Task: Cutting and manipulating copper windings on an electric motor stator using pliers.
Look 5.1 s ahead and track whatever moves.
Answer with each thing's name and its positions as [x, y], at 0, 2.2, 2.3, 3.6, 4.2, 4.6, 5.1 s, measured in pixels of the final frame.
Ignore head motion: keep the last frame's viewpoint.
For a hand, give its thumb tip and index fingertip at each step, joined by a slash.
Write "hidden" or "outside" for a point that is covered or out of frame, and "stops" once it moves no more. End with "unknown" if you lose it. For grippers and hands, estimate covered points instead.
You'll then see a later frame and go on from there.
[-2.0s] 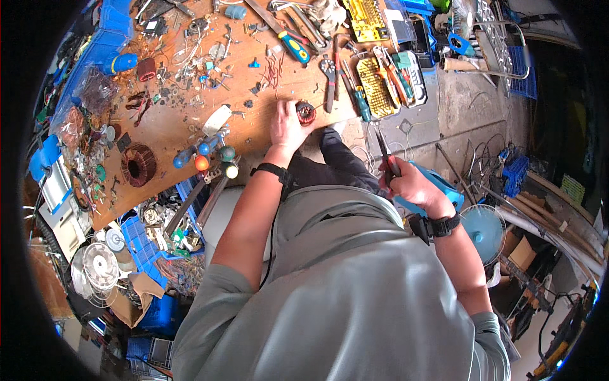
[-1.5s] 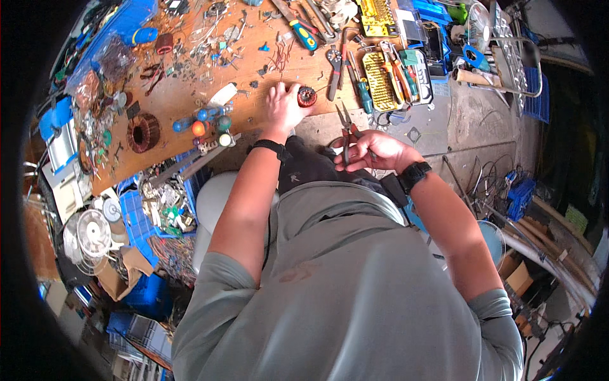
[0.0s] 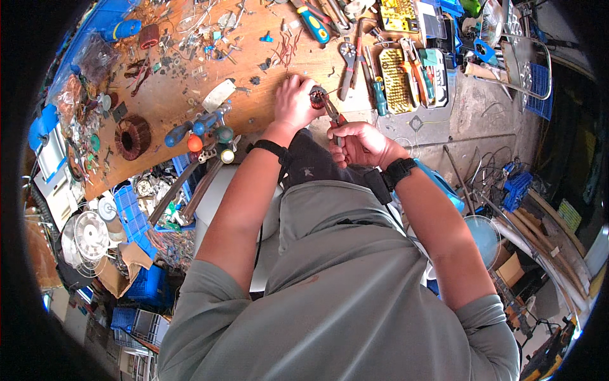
red and black needle-nose pliers: [335, 116] [343, 118] [345, 115] [346, 121] [350, 109] stops
right hand: [336, 131]/[331, 137] [351, 135]/[355, 137] [355, 129]/[357, 130] [344, 148]/[337, 140] [358, 119]/[367, 110] [354, 122]/[362, 117] [349, 136]/[349, 133]

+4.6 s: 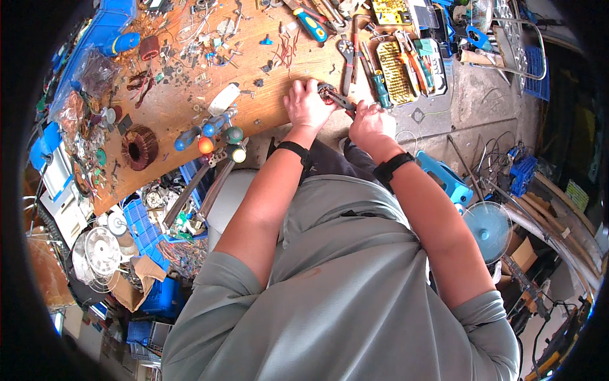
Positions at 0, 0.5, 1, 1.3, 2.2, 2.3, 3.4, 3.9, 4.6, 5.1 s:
red and black needle-nose pliers: [350, 107] [348, 105] [346, 108] [347, 106] [342, 111] [339, 113] [337, 116] [344, 109] [343, 114] [340, 114]
right hand: [357, 116]/[365, 111] [355, 130]/[354, 127] [351, 127]/[354, 127] [355, 120]/[361, 115] [351, 117]/[333, 114] [347, 127]/[330, 117] [331, 127]/[337, 139] [354, 107]/[331, 122] [335, 127]/[337, 134] [337, 125]/[338, 131]

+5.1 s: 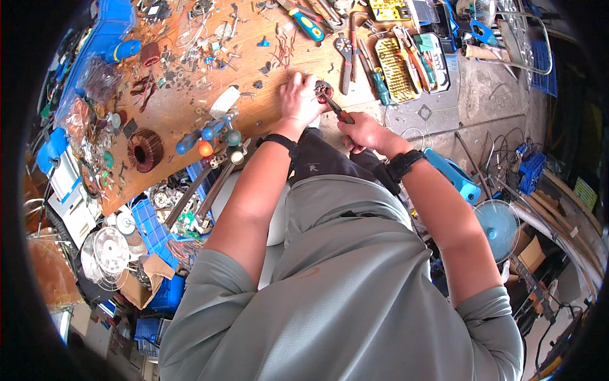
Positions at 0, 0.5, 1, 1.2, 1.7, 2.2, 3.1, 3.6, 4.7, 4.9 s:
small copper-wound stator ring: [323, 92] [324, 92] [323, 92] [322, 89] [325, 81] [326, 80] [327, 80] stops
red and black needle-nose pliers: [341, 113] [341, 112] [350, 115] [363, 104] [354, 89] [351, 85] [355, 92] [359, 100] [367, 93] [360, 90]
left hand: [330, 102]/[317, 82] [328, 102]/[320, 81] [330, 101]/[320, 82] [329, 100]/[315, 80] [333, 94]/[313, 66] [333, 94]/[315, 71] [337, 91]/[315, 69] [334, 91]/[313, 64] [335, 93]/[315, 67] [336, 93]/[317, 69]
right hand: [337, 124]/[339, 130] [337, 126]/[338, 133] [356, 130]/[354, 126] [374, 121]/[373, 108] [364, 97]/[367, 83] [366, 93]/[369, 83] [365, 110]/[372, 95] [369, 112]/[371, 105] [378, 112]/[378, 94] [371, 102]/[376, 84]

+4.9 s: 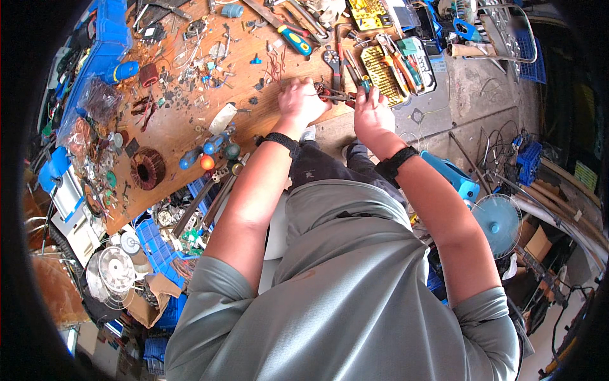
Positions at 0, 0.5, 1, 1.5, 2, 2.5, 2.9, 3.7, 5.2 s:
small copper-wound stator ring: [321, 92] [320, 94] [322, 93] [324, 93] [313, 105] [318, 104] [318, 104] stops
red and black needle-nose pliers: [349, 98] [343, 105] [345, 105] [348, 103] [338, 113] [343, 102] [345, 97] [344, 100] [349, 100]
left hand: [326, 103]/[307, 82] [328, 102]/[305, 85] [326, 105]/[312, 85] [328, 101]/[315, 85] [321, 111]/[309, 98] [326, 109]/[311, 96] [326, 112]/[312, 95] [324, 111]/[311, 95] [326, 112]/[318, 95]
right hand: [361, 109]/[364, 92] [355, 114]/[359, 107] [343, 124]/[350, 124] [345, 116]/[351, 118] [340, 131]/[345, 132] [344, 123]/[341, 123] [350, 115]/[345, 108] [347, 111]/[351, 109] [353, 110]/[357, 111]

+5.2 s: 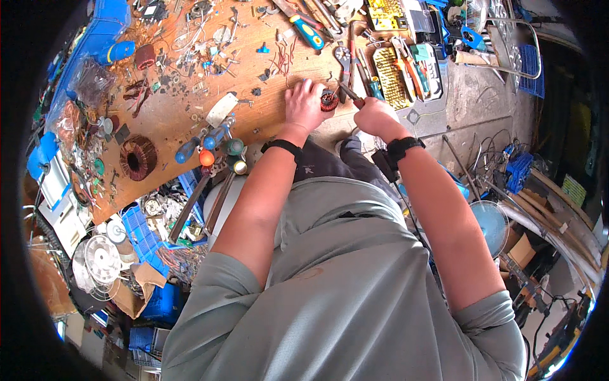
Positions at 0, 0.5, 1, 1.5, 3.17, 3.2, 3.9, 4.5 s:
small copper-wound stator ring: [327, 100] [327, 100] [322, 95] [347, 94] [454, 149] [455, 150] [460, 161] [451, 162]
red and black needle-nose pliers: [356, 99] [361, 112] [394, 130] [401, 118] [467, 142] [467, 142] [462, 149] [464, 154]
left hand: [330, 109]/[323, 91] [328, 108]/[323, 90] [330, 107]/[315, 91] [358, 105]/[331, 81] [449, 149]/[452, 132] [450, 150]/[454, 135] [450, 160]/[469, 151] [449, 166]/[456, 153]
right hand: [359, 111]/[362, 111] [368, 125]/[373, 121] [397, 143]/[394, 133] [409, 130]/[404, 107] [469, 156]/[472, 144] [471, 160]/[472, 148] [458, 176]/[459, 169] [469, 166]/[471, 154]

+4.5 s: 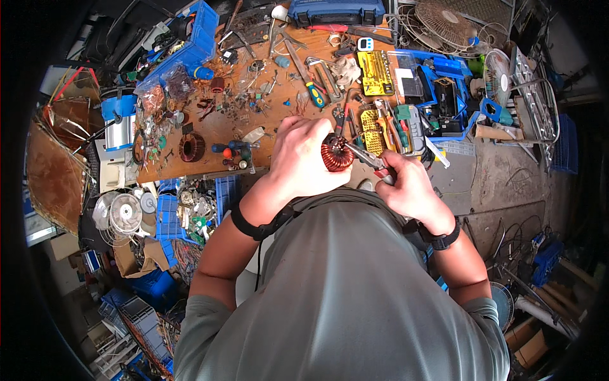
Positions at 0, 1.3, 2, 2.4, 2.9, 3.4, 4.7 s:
small copper-wound stator ring: [336, 153] [330, 162] [341, 174] [329, 168] [323, 166] [323, 175] [329, 180]
red and black needle-nose pliers: [379, 167] [376, 160] [394, 175] [384, 188] [380, 201] [376, 204] [379, 199]
left hand: [343, 162]/[329, 141] [336, 176]/[321, 159] [339, 172]/[333, 155] [335, 165]/[326, 144] [328, 157]/[319, 141] [325, 166]/[317, 153] [330, 183]/[328, 164]
right hand: [388, 180]/[388, 168] [384, 163]/[385, 146] [409, 177]/[405, 161] [396, 206]/[384, 187] [396, 225]/[366, 215] [385, 224]/[371, 223] [393, 212]/[394, 200]

